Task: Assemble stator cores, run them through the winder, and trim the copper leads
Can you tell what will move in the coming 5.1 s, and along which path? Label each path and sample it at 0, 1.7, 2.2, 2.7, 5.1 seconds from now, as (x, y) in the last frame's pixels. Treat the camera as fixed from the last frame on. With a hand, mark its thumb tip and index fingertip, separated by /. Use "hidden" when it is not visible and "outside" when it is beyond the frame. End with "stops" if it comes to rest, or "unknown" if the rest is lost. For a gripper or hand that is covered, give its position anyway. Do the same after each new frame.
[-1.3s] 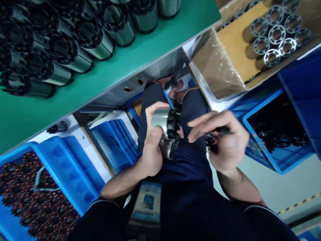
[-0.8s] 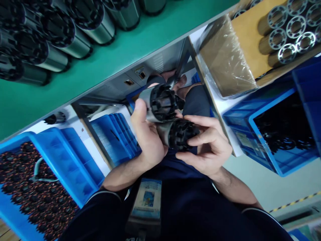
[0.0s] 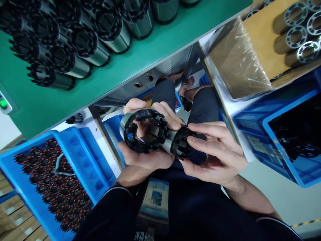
steel stator core: (144, 131) hidden hidden (202, 129) (162, 185)
steel stator core: (170, 141) hidden hidden (202, 148) (165, 218)
black plastic end cap: hidden hidden hidden (305, 143) (180, 204)
right hand: (178, 156)/(188, 139) (260, 134)/(258, 126) (264, 143)/(267, 137) (288, 136)/(295, 133) (174, 210)/(181, 213)

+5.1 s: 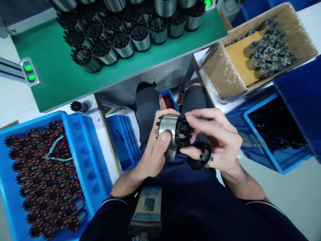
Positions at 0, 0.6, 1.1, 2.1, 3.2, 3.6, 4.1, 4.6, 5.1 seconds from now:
steel stator core: (169, 129) (145, 125) (129, 129) (132, 131) (134, 75) (135, 46) (134, 59) (139, 66) (139, 66)
steel stator core: (171, 153) (143, 149) (120, 139) (119, 129) hidden hidden hidden (111, 4) (89, 21)
black plastic end cap: (184, 131) (128, 131) (102, 128) (104, 121) hidden hidden hidden hidden hidden
black plastic end cap: (201, 155) (170, 142) (127, 134) (134, 127) hidden hidden hidden hidden hidden
left hand: (166, 132)/(177, 116) (100, 137)/(141, 132) (79, 141)/(115, 129) (85, 128)/(110, 119) unknown
right hand: (177, 152)/(187, 117) (166, 139)/(156, 132) (136, 140)/(119, 129) (144, 130)/(128, 129) (146, 92)/(129, 59) (168, 94)/(163, 94) (174, 90)/(169, 95) (178, 93)/(172, 96) (175, 78)/(168, 78)

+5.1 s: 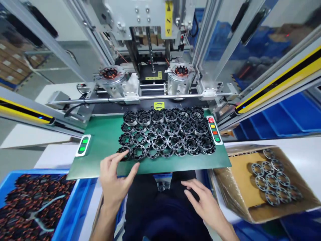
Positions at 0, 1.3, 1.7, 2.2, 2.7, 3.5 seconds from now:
steel stator core: (160, 143) (160, 146) (174, 145) (184, 141) (174, 143) hidden
left hand: (134, 160)/(127, 151) (161, 150)/(160, 145) (181, 152)/(180, 144) (190, 148)/(188, 145) (188, 160)/(188, 153) (51, 224)/(42, 231)
right hand: (187, 189)/(181, 185) (173, 150)/(172, 143) (203, 148)/(205, 140) (200, 147)/(200, 144) (201, 150)/(204, 140) (119, 234)/outside

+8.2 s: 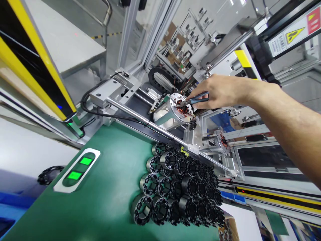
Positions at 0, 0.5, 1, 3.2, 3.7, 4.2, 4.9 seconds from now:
light blue wire cutters: (193, 100) (223, 125) (242, 227) (220, 200) stops
copper-wound stator: (181, 107) (181, 107) (181, 107) (120, 166) (113, 158) (114, 153) (114, 153)
copper-wound stator: (224, 141) (224, 141) (224, 141) hidden (129, 186) (133, 158) (133, 158)
steel stator core: (142, 209) (142, 209) (142, 209) (142, 209) (142, 209) (142, 209) (133, 224)
steel stator core: (160, 211) (160, 211) (160, 211) (160, 211) (160, 211) (160, 211) (171, 223)
right hand: (193, 105)/(188, 101) (220, 133)/(211, 118) (232, 230)/(234, 203) unknown

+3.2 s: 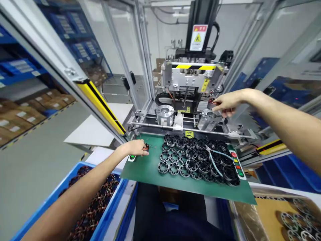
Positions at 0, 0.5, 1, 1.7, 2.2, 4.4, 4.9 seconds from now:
copper-wound stator: hidden (150, 155) (154, 147) stops
steel stator core: (163, 167) (163, 167) (163, 167) (158, 171) hidden (151, 208) (155, 210)
steel stator core: (174, 169) (174, 169) (174, 169) (176, 170) (181, 189) (213, 110) (213, 115)
left hand: (149, 155)/(145, 152) (147, 151)/(145, 146) (149, 160)/(145, 151) (163, 173)/(160, 174) unknown

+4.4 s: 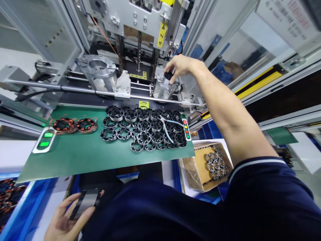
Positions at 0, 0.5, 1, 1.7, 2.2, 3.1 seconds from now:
steel stator core: (85, 204) (92, 203) (78, 195) (21, 240) (24, 188) (96, 58)
steel stator core: (169, 75) (169, 82) (169, 82) (169, 82) (169, 82) hidden
left hand: (95, 204)/(84, 192) (97, 206)/(89, 194) (52, 193)/(105, 177) (6, 206)/(99, 175) (28, 188)/(93, 162) (88, 156)/(87, 159)
right hand: (168, 86)/(163, 76) (145, 56)/(150, 58) (121, 80)/(119, 76) outside/(31, 237) (51, 191)/(59, 157) (99, 70)/(92, 55)

